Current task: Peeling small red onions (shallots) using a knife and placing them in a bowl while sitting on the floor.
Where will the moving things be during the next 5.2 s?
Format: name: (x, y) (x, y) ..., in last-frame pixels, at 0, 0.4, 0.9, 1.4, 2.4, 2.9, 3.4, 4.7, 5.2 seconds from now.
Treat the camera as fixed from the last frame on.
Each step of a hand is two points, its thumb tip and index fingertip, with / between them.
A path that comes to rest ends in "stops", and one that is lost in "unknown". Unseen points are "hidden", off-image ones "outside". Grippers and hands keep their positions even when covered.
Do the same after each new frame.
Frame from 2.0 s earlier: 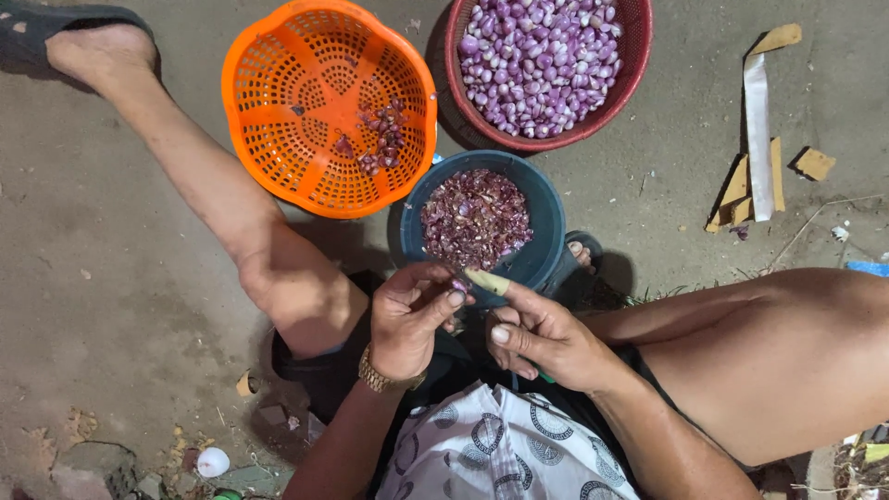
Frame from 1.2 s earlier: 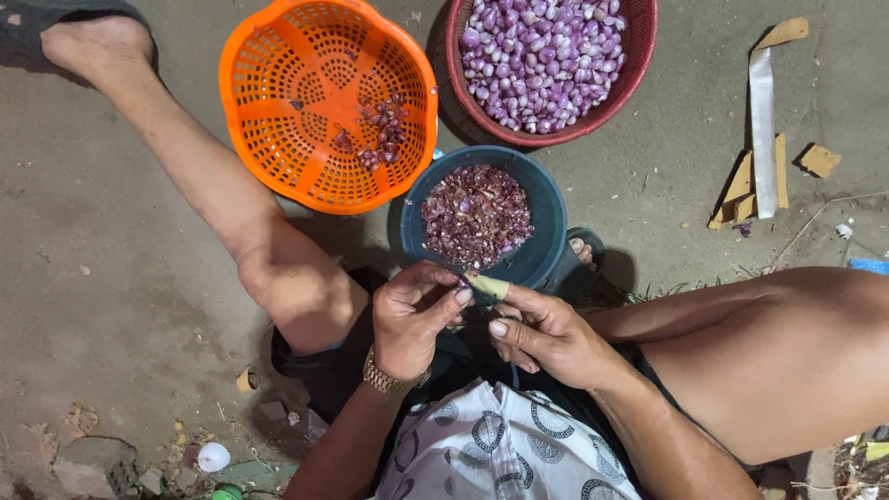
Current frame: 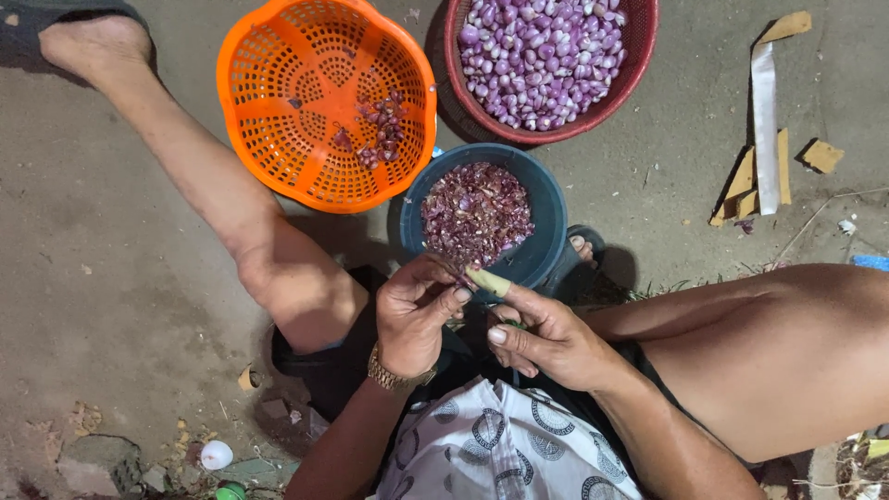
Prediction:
green-handled knife: (500, 315) (503, 316) (501, 314) (504, 311) (511, 282) (504, 284) (498, 298) (505, 322) (498, 323)
small purple shallot: hidden hidden hidden hidden hidden hidden (441, 247) (468, 282) (459, 290)
left hand: (465, 289)/(448, 282) (464, 285)/(452, 277) (465, 293)/(452, 273) (456, 286)/(454, 272) (412, 83)/(405, 67) (364, 128)/(365, 118) (439, 256)/(436, 238) (460, 297)/(459, 280) (462, 295)/(446, 284)
right hand: (496, 334)/(476, 271) (500, 322)/(482, 270) (501, 327)/(480, 273) (502, 320)/(487, 270) (500, 271)/(500, 232) (489, 289)/(486, 234) (489, 300)/(475, 243) (504, 323)/(483, 275) (497, 342)/(477, 284)

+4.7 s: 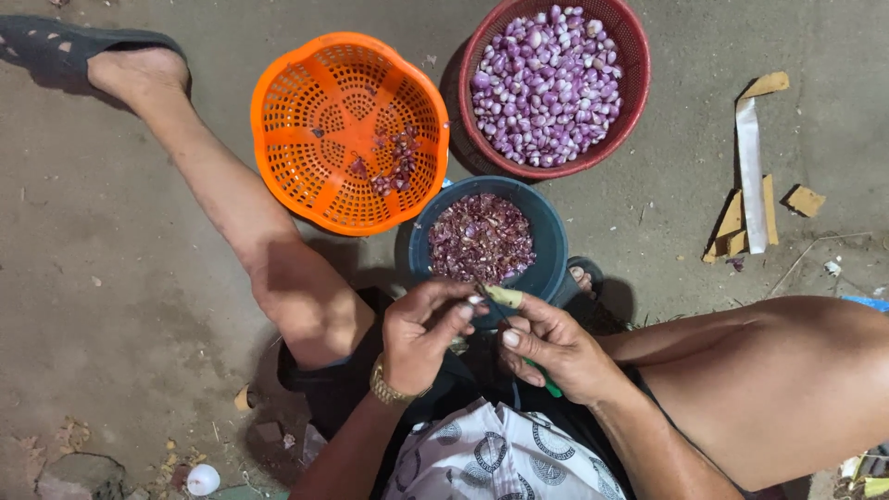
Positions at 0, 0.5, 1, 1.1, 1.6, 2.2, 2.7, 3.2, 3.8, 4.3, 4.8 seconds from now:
right hand: (510, 335)/(492, 289) (503, 352)/(486, 296) (504, 349)/(487, 293) (504, 349)/(488, 292) (515, 330)/(501, 279) (509, 341)/(487, 292) (510, 342)/(489, 293) (507, 344)/(487, 293) (507, 348)/(488, 288) (511, 338)/(491, 291) (513, 332)/(498, 286)

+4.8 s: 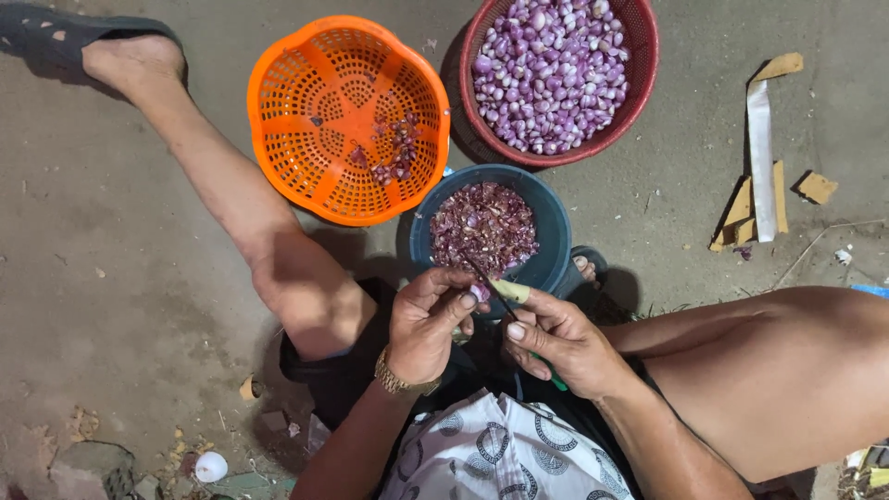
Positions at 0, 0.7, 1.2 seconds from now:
green-handled knife: (515, 319) (533, 292) (525, 293)
left hand: (471, 298)/(469, 280) (473, 270)/(472, 258) (403, 123)/(404, 113)
right hand: (515, 327)/(500, 280) (528, 285)/(523, 242) (519, 284)/(510, 254)

